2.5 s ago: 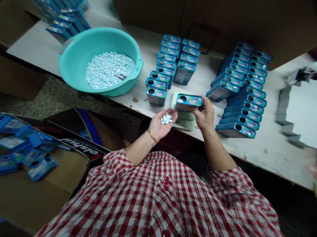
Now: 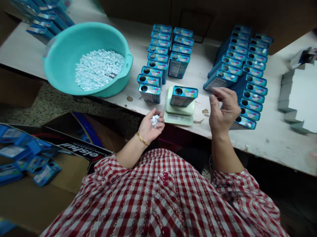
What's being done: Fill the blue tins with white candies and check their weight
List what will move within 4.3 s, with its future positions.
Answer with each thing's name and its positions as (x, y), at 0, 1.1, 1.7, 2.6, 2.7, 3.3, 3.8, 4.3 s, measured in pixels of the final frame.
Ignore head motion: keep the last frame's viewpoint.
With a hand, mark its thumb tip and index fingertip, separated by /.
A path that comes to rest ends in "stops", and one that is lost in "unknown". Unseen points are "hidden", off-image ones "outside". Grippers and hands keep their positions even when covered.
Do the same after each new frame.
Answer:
blue candy tin: (184, 95) (185, 95) (176, 110) (181, 68) (179, 69) stops
blue candy tin: (221, 80) (221, 80) (221, 80) (221, 80) (221, 80) (217, 84) (203, 105) (209, 105)
handful of white candies: (155, 120) (154, 134) (162, 119) (152, 123) (151, 123) hidden hidden (163, 134)
left hand: (156, 110)/(158, 112) (155, 126)/(158, 126) (163, 109)/(163, 111) (154, 114)/(155, 115) (152, 114)/(154, 115) (167, 108)/(166, 105) (183, 111)/(184, 107) (163, 126)/(168, 126)
right hand: (211, 99)/(208, 91) (183, 102)/(192, 84) (183, 114)/(178, 101) (184, 71)/(186, 58) (181, 70)/(183, 59) (222, 81)/(216, 84) (203, 106)/(201, 102) (231, 111)/(234, 100)

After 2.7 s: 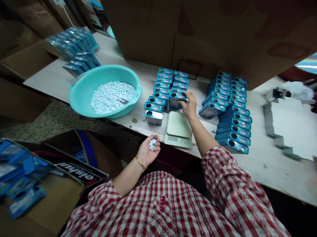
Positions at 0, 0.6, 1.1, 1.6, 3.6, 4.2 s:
blue candy tin: (213, 110) (209, 112) (199, 129) (204, 130) (202, 123) (205, 123)
handful of white candies: (153, 144) hidden hidden (163, 156) (180, 130) (178, 129)
left hand: (154, 136)/(156, 136) (168, 130)/(167, 127) (182, 133)/(183, 130) (163, 147)/(168, 147) (181, 122)/(181, 120) (176, 121)/(178, 121)
right hand: (180, 100)/(181, 91) (212, 110)/(209, 112) (199, 130)/(197, 126) (223, 136)/(224, 127) (193, 134)/(186, 128) (206, 127)/(210, 117)

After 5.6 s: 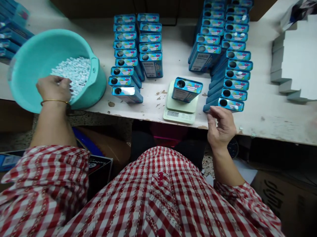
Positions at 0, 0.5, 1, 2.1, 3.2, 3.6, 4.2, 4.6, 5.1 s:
blue candy tin: (187, 90) (187, 90) (187, 90) (187, 90) (151, 74) (153, 72) stops
blue candy tin: (205, 56) (205, 56) (205, 56) (205, 56) (205, 56) (200, 55) (189, 68) (179, 97) (179, 97)
handful of white candies: hidden hidden hidden (152, 132) (144, 137) (143, 137) (148, 137) (156, 134) (158, 135)
right hand: (208, 117)/(211, 108) (205, 109)/(208, 98) (183, 125)/(179, 120) (187, 93)/(178, 91) (154, 73)/(149, 65) (208, 43)/(205, 49) (199, 69)/(194, 70) (169, 122)/(167, 117) (162, 145)/(158, 141)

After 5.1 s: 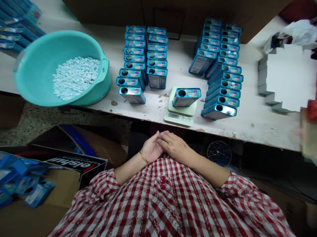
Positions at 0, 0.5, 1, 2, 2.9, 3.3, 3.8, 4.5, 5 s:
left hand: (159, 132)/(168, 130) (159, 130)/(168, 131) (159, 126)/(168, 128) (160, 131)/(168, 133) (153, 132)/(160, 132) (148, 131)/(154, 132) (104, 111)/(108, 110) (104, 122)/(106, 120) (141, 121)/(141, 120)
right hand: (162, 145)/(158, 141) (161, 144)/(158, 142) (183, 94)/(178, 92) (185, 93)/(179, 91) (185, 104)/(189, 84) (181, 104)/(184, 84) (138, 85)/(135, 78) (89, 86)/(88, 86) (140, 130)/(141, 134)

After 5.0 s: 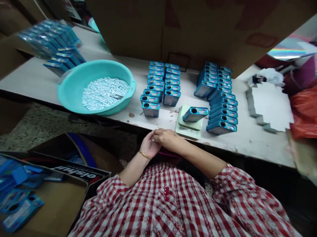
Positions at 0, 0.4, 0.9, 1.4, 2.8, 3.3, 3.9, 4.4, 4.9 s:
blue candy tin: (196, 114) (196, 114) (196, 114) (196, 114) (168, 102) stops
blue candy tin: (205, 89) (205, 89) (205, 89) (205, 89) (192, 107) (194, 113) (196, 112) (198, 111) (198, 111)
handful of white candies: hidden (177, 138) (167, 139) (157, 147) (163, 146) (165, 147) (164, 145) (170, 138) (179, 131)
left hand: (156, 132)/(158, 131) (177, 130)/(179, 128) (168, 133)/(172, 131) (157, 142)/(160, 139) (163, 139)/(167, 138) (165, 141)/(170, 140) (164, 139)/(169, 138) (167, 131)/(175, 128) (177, 123)/(185, 120)
right hand: (157, 139)/(157, 143) (182, 137)/(177, 136) (201, 114)/(201, 104) (197, 118)/(199, 104) (198, 105)/(196, 105) (176, 163)/(176, 160) (198, 120)/(207, 108) (179, 138)/(174, 132) (187, 129)/(183, 128)

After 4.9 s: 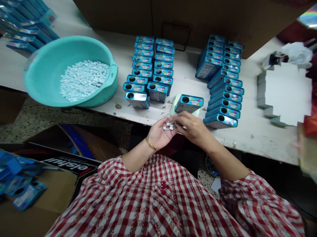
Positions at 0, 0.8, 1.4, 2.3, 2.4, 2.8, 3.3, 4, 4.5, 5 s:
blue candy tin: (189, 103) (189, 103) (189, 103) (189, 103) (188, 103) (185, 104) (157, 97) stops
blue candy tin: (210, 68) (210, 68) (210, 68) (210, 68) (210, 68) (210, 68) (210, 68) (190, 94) (188, 103) (188, 103)
handful of white candies: (168, 126) (159, 141) (158, 142) (151, 142) (150, 142) (146, 143) (142, 141) (151, 142) (152, 144) hidden
left hand: (167, 117)/(177, 113) (160, 135)/(167, 132) (160, 134)/(166, 132) (151, 134)/(157, 132) (149, 134)/(156, 132) (147, 135)/(153, 133) (143, 133)/(147, 131) (152, 133)/(157, 131) (154, 133)/(162, 131) (154, 133)/(165, 134)
right hand: (176, 124)/(173, 123) (165, 149)/(160, 146) (194, 106)/(191, 99) (188, 109)/(193, 92) (186, 110)/(192, 91) (191, 108)/(193, 95) (164, 96)/(162, 87) (194, 92)/(194, 94) (157, 148)/(152, 141) (155, 148)/(152, 146)

